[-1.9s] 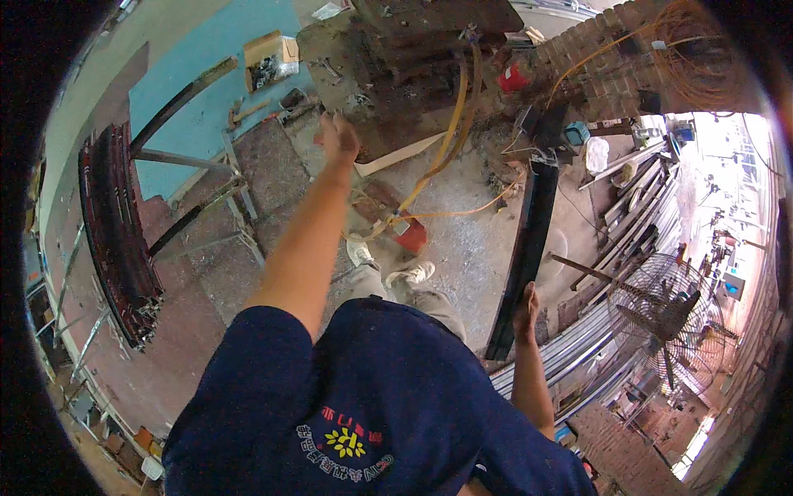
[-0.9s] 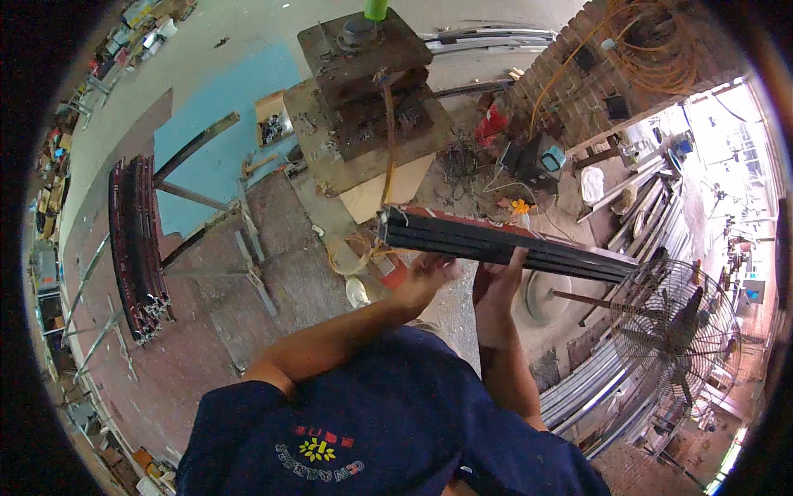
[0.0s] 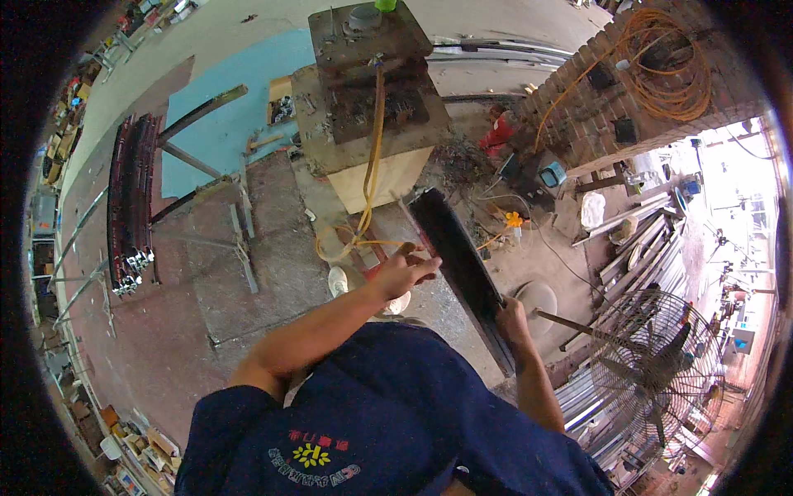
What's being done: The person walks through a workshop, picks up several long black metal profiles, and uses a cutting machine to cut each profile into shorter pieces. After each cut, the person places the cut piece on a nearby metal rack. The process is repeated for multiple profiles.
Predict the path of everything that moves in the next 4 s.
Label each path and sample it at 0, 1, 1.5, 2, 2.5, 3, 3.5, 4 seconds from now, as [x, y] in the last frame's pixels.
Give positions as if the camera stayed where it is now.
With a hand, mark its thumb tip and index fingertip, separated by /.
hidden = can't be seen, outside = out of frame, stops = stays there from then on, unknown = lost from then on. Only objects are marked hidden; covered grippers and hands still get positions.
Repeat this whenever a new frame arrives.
long black metal profile: [468, 275] [455, 211] [452, 205] [448, 201] [445, 196] [443, 196] [430, 187] [458, 222]
left hand: [435, 262]/[428, 256] [340, 309]/[335, 302] [440, 158]/[410, 162] [436, 154]/[415, 168] [434, 157]/[425, 162] [435, 155]/[427, 161] [433, 172]/[415, 168] [469, 221]/[462, 201]
right hand: [493, 300]/[498, 304] [463, 209]/[477, 227] [463, 215]/[473, 227] [474, 247]/[477, 263] [479, 272]/[483, 264] [478, 271]/[482, 273] [445, 240]/[449, 243] [472, 280]/[474, 278]

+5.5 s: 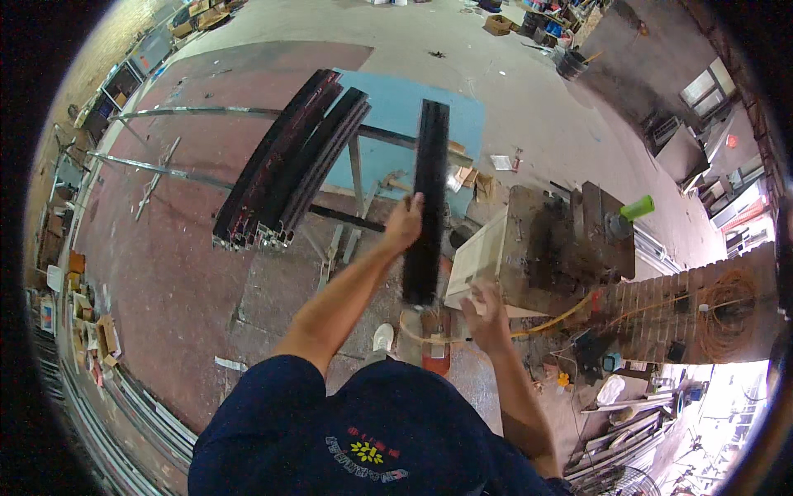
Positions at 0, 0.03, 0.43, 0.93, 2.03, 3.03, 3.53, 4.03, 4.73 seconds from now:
long black metal profile: [429, 202] [420, 198] [395, 192] [395, 182] stops
long black metal profile: hidden hidden [326, 170] [316, 157] [467, 361] [451, 486] [452, 489] [484, 442] [538, 375]
left hand: [423, 199]/[417, 200] [414, 191]/[407, 193] [384, 186]/[381, 189] [320, 171]/[309, 166] [457, 374]/[467, 375] [338, 371]/[338, 364] [385, 369]/[382, 356] [358, 383]/[355, 373] [347, 345]/[345, 340]
right hand: [469, 299]/[478, 286] [468, 304]/[476, 291] [480, 402]/[481, 405] [463, 407]/[463, 409] [504, 390]/[513, 386] [469, 486]/[467, 494] [470, 488]/[468, 495] [504, 448]/[492, 454] [563, 383]/[544, 391]

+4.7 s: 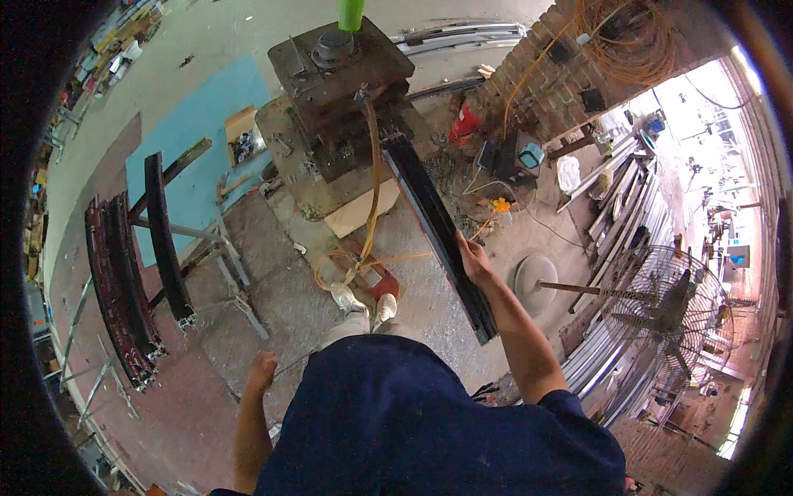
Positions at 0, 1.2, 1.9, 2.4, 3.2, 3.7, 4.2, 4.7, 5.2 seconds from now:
long black metal profile: [442, 236] [442, 223] [435, 217] [435, 222] [467, 209] [556, 222] [473, 244] [475, 264] [460, 234]
left hand: [273, 360]/[272, 357] [287, 334]/[284, 332] [303, 333]/[300, 330] [296, 348]/[294, 343] [290, 322]/[290, 315] [453, 279]/[456, 259] [428, 227]/[423, 219] [465, 261]/[451, 251] [320, 383]/[306, 378]
right hand: [459, 232]/[452, 252] [461, 226]/[465, 250] [460, 227]/[458, 245] [456, 228]/[455, 242] [486, 239]/[487, 242] [538, 229]/[524, 219] [484, 318]/[475, 303] [498, 282]/[496, 288] [474, 232]/[482, 246]

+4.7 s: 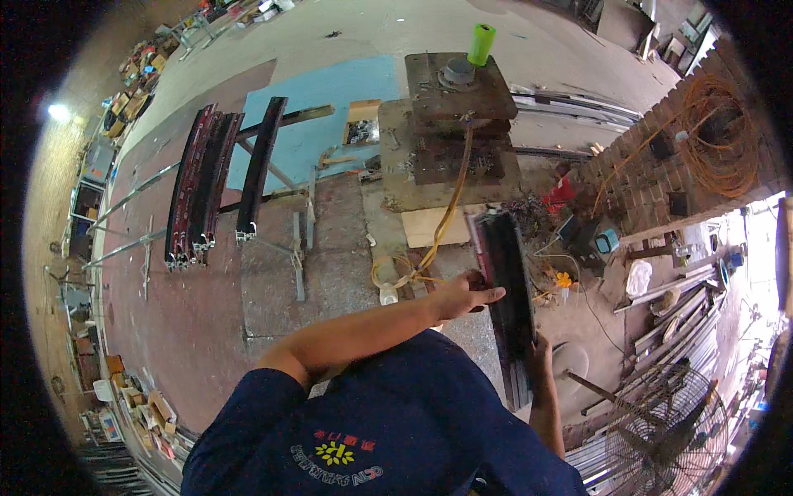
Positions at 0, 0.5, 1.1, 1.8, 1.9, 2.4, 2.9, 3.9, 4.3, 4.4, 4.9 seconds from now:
long black metal profile: [511, 304] [511, 277] [510, 270] [513, 262] [512, 260] [505, 257] [501, 252] [523, 267] [440, 229] [391, 208] [231, 144]
left hand: [501, 290]/[495, 282] [327, 351]/[317, 340] [343, 336]/[341, 333] [312, 293]/[309, 291] [314, 288]/[311, 286] [312, 286]/[310, 284] [322, 284]/[320, 282] [338, 309]/[336, 305] [428, 289]/[440, 277] [420, 253]/[425, 235] [229, 133]/[240, 145]
right hand: [525, 332]/[521, 338] [524, 279]/[526, 297] [524, 274]/[527, 291] [525, 263]/[530, 285] [525, 264]/[529, 282] [523, 270]/[527, 286] [520, 274]/[524, 286] [534, 295]/[531, 296] [481, 261]/[489, 255] [435, 228]/[444, 219] [421, 236]/[427, 229]

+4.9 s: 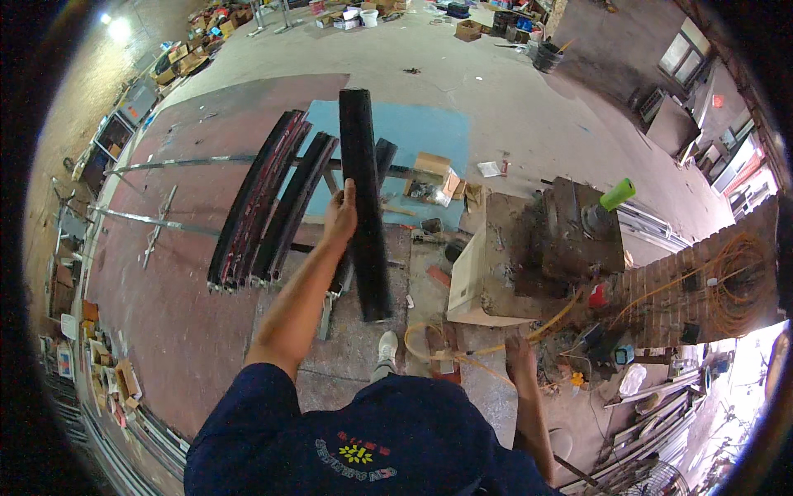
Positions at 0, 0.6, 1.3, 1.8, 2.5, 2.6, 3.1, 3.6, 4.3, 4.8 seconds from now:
long black metal profile: [292, 205] [292, 205] [292, 205] [295, 201] [325, 191] [365, 226] [469, 351] [503, 470] outside [519, 463]
left hand: [350, 180]/[348, 193] [357, 188]/[345, 209] [360, 193]/[351, 207] [312, 211]/[283, 192] [314, 230]/[300, 187] [338, 259]/[339, 207] [482, 382]/[515, 384] [413, 382]/[416, 373] [413, 387]/[413, 367] [394, 379]/[392, 360]
right hand: [505, 343]/[510, 336] [489, 415]/[490, 425] [475, 401]/[479, 409] [473, 413]/[477, 417] [425, 338]/[433, 320] [407, 328]/[419, 299] [493, 389]/[497, 386] [510, 480]/[499, 485] [487, 491]/outside [525, 469]/[521, 477]

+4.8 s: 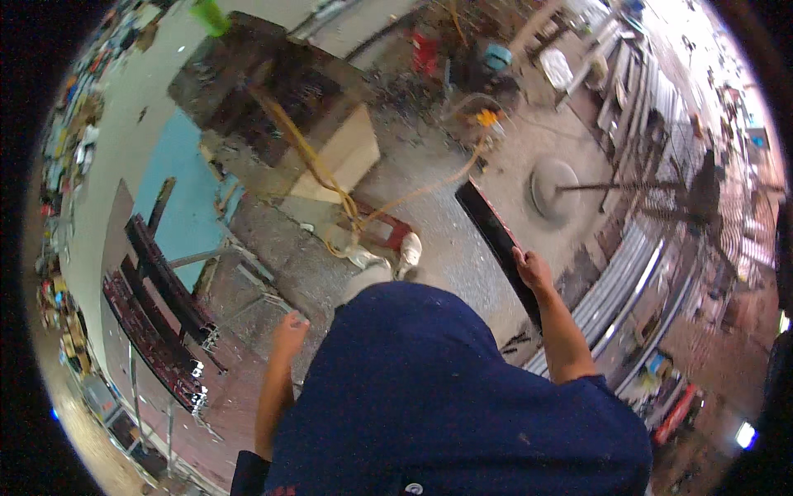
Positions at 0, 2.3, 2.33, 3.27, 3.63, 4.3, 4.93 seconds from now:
long black metal profile: [506, 252] [392, 164] [392, 165] [430, 99] [445, 98] [399, 205] [413, 157]
left hand: [307, 323]/[294, 311] [288, 307]/[285, 301] [288, 307]/[285, 302] [336, 290]/[329, 276] [388, 201]/[383, 167] [372, 205]/[380, 193] [349, 326]/[341, 329]
right hand: [516, 253]/[525, 260] [417, 163]/[425, 178] [418, 164]/[426, 178] [461, 139]/[462, 135] [406, 129]/[387, 123] [457, 222]/[456, 207] [435, 155]/[455, 169]

